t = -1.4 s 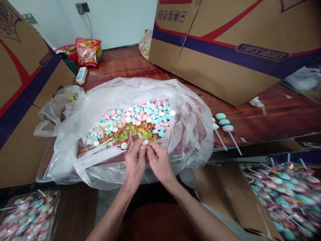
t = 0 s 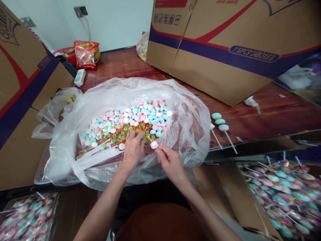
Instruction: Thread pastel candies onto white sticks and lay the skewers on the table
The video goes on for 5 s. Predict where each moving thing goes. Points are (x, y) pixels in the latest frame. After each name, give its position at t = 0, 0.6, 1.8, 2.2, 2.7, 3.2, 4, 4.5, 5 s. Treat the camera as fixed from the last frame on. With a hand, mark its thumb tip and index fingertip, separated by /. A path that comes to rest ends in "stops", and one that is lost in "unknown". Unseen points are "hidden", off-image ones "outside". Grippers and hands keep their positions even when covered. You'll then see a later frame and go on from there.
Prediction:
white stick with pink and white candies: (154, 145) (153, 145) (146, 147) (144, 147) (150, 141) (152, 136) (147, 138) (144, 147) (142, 147)
yellow candy ring: hidden hidden (138, 141) (141, 143) (148, 137) (151, 132) (145, 134) (141, 144) (140, 143)
pink and white oval candy: hidden hidden hidden hidden hidden (142, 133) (141, 140) (133, 135) (135, 137)
left hand: (141, 139)/(145, 133) (141, 134)/(145, 131) (138, 137)/(142, 138) (141, 140)/(144, 142) (136, 129)/(139, 125) (141, 132)/(142, 131) (145, 141)/(145, 135) (134, 137)/(134, 130) (135, 140)/(137, 135)
right hand: (157, 149)/(157, 158) (156, 150)/(157, 158) (150, 150)/(147, 155) (149, 151)/(149, 160) (150, 144)/(150, 152) (151, 142)/(151, 144) (149, 143)/(146, 146) (149, 152)/(146, 154) (147, 151)/(146, 158)

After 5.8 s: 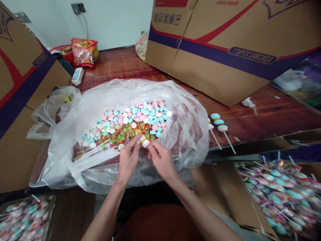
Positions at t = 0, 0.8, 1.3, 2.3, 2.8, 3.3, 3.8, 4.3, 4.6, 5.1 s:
white stick with pink and white candies: (146, 143) (158, 144) (149, 149) (146, 149) (143, 149) (148, 142) (146, 143) stops
yellow candy ring: (144, 141) (156, 141) (146, 146) (144, 146) (142, 146) (147, 139) (144, 141) stops
pink and white oval candy: (142, 139) (154, 138) (144, 143) (142, 143) (141, 143) (145, 137) (142, 137) stops
small translucent candy ring: hidden hidden (136, 138) (137, 138) (138, 141) (144, 134) (141, 135) stops
left hand: (139, 141)/(141, 135) (142, 143)/(145, 141) (138, 139)/(135, 134) (137, 140)/(138, 139) (138, 142)/(137, 143) (126, 126)/(130, 121) (122, 122)/(126, 117) (121, 124)/(124, 119) (125, 133)/(130, 126) (128, 129)/(130, 124)
right hand: (150, 145)/(149, 155) (161, 148)/(160, 156) (154, 153)/(149, 156) (152, 153)/(149, 158) (148, 152)/(145, 158) (152, 145)/(151, 152) (150, 146)/(148, 152) stops

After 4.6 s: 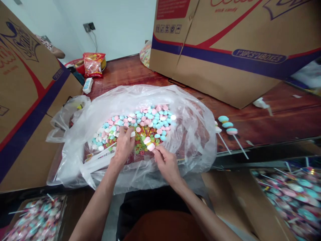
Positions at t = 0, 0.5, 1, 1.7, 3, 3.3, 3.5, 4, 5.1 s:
white stick with pink and white candies: (151, 146) (149, 147) (148, 149) (146, 150) (185, 143) (228, 129) (228, 130) (223, 133) (223, 133)
yellow candy ring: (149, 144) (148, 144) (146, 147) (145, 147) (183, 140) (227, 126) (227, 128) hidden hidden
pink and white oval candy: (147, 141) (146, 141) (144, 144) (143, 144) (180, 136) (225, 123) (225, 124) (220, 127) (220, 127)
small translucent candy ring: (146, 138) (144, 138) (142, 141) (141, 142) (177, 133) (223, 120) (224, 121) hidden hidden
white oval candy: (132, 134) (134, 132) (136, 136) (139, 138) (174, 130) (221, 118) (222, 119) (217, 121) (217, 121)
left hand: (131, 137)/(135, 130) (133, 133)/(135, 129) (136, 137)/(136, 133) (137, 141)/(140, 136) (142, 140)/(142, 134) (134, 136)/(136, 133) (135, 131)/(138, 129) (132, 128)/(135, 128) (138, 127)/(139, 126)
right hand: (154, 150)/(153, 157) (154, 150)/(153, 157) (152, 153)/(151, 160) (150, 153)/(150, 160) (196, 152)/(189, 153) (232, 134)/(227, 135) (228, 133)/(226, 132) (124, 160)/(121, 161) (173, 140)/(169, 145)

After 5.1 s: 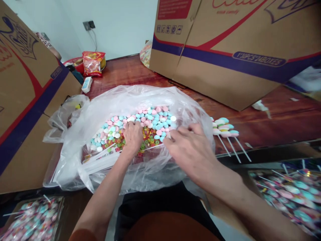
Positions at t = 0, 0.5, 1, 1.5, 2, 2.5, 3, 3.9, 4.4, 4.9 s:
white stick: (168, 138) (150, 153) (147, 149) (147, 151) (145, 152) (139, 154) (152, 151) (149, 151) (147, 151) (146, 154)
blue and pink oval candy: hidden (136, 133) (137, 140) (135, 142) (137, 143) (135, 148) (149, 148) (146, 148) (145, 148) (144, 152)
orange candy ring: hidden hidden hidden hidden hidden hidden hidden (131, 135) (136, 141) (141, 151)
left hand: (138, 128)/(139, 127) (137, 135)/(139, 130) (136, 140)/(136, 135) (137, 142)/(136, 139) (137, 144)/(137, 139) (135, 151)/(135, 146) (133, 138)/(136, 134) (133, 135)/(134, 136) (137, 141)/(136, 140) (142, 149)/(138, 146)
right hand: (173, 142)/(169, 147) (158, 155)/(154, 157) (152, 152)/(148, 156) (153, 155)/(148, 159) (150, 155)/(145, 159) (142, 156)/(139, 162) (153, 151)/(151, 157) (151, 152)/(149, 158) (149, 152)/(147, 158) (148, 155)/(147, 162)

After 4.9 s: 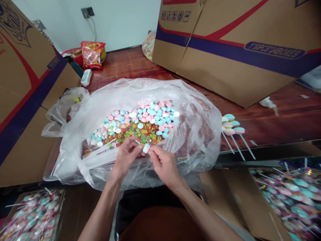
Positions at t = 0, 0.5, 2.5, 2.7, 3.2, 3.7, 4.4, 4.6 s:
white stick: (148, 150) (156, 146) (155, 148) (155, 147) (156, 149) (158, 152) (171, 149) (173, 148)
blue and pink oval candy: (146, 148) (154, 143) (153, 145) (153, 145) (154, 146) (155, 150) (169, 146) (171, 145)
orange candy ring: (142, 147) (152, 140) (150, 142) (149, 141) (150, 143) (151, 146) (166, 142) (168, 140)
left hand: (145, 144)/(140, 141) (138, 134)/(141, 136) (67, 115)/(69, 114) (61, 113)/(65, 110) (130, 142)/(135, 141) (134, 140)/(136, 141) (157, 134)/(161, 131) (157, 130)/(158, 130)
right hand: (150, 150)/(149, 158) (156, 147)/(155, 153) (154, 152)/(154, 150) (154, 151)/(153, 150) (159, 152)/(155, 153) (160, 154)/(156, 157) (174, 152)/(168, 153) (175, 152)/(170, 153)

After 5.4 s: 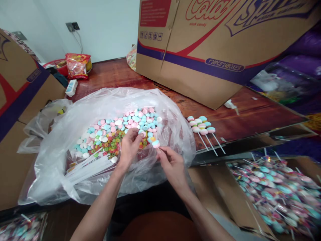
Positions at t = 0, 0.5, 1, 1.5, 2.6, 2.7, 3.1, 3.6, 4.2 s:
white stick: (157, 147) (144, 145) (141, 146) (139, 154) (136, 152) (136, 152) (138, 154) (156, 149) (152, 152)
blue and pink oval candy: (156, 143) (142, 141) (139, 142) (137, 152) (135, 150) (135, 150) (137, 152) (154, 146) (150, 149)
orange candy ring: (153, 139) (140, 136) (137, 138) (133, 148) hidden hidden hidden (152, 144) (148, 146)
pink and blue oval candy: (142, 134) (138, 145) (133, 145) (127, 143) (132, 147) (132, 147) (133, 147) (150, 140) (145, 143)
left hand: (144, 134)/(142, 132) (136, 145)/(137, 140) (135, 147)/(134, 142) (128, 145)/(127, 139) (131, 148)/(135, 144) (132, 149)/(135, 144) (133, 149)/(134, 144) (138, 142)/(142, 136) (135, 140)/(137, 140)
right hand: (157, 150)/(155, 150) (140, 147)/(141, 148) (141, 149)/(139, 151) (141, 156)/(138, 159) (138, 153)/(136, 160) (138, 151)/(136, 159) (140, 155)/(137, 159) (156, 151)/(153, 156) (154, 153)/(152, 159)

